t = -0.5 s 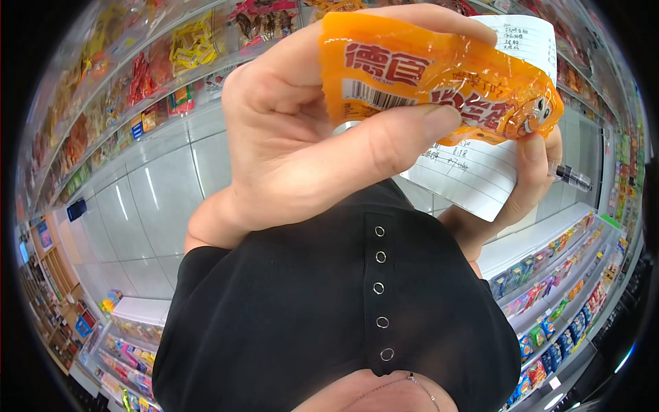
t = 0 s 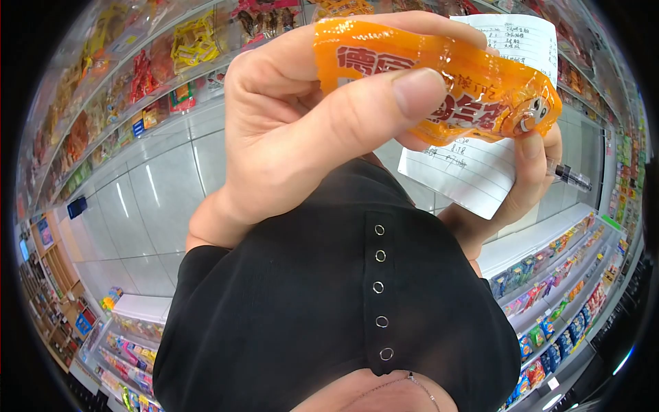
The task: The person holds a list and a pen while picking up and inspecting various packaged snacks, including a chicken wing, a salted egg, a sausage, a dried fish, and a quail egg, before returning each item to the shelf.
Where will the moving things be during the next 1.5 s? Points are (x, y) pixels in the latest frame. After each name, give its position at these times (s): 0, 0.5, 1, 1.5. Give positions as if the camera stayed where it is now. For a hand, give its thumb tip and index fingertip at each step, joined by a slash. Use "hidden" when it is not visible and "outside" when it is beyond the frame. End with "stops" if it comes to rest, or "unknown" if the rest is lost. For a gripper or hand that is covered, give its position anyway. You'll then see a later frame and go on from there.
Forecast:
orange sausage snack packet: (435, 79) (435, 81) (437, 71) (442, 63)
handwritten paper list: (484, 144) (484, 139) (489, 129) (490, 125)
right hand: (525, 133)/(516, 131) (522, 127)/(519, 127) (505, 125)/(519, 124) (511, 116)/(520, 121)

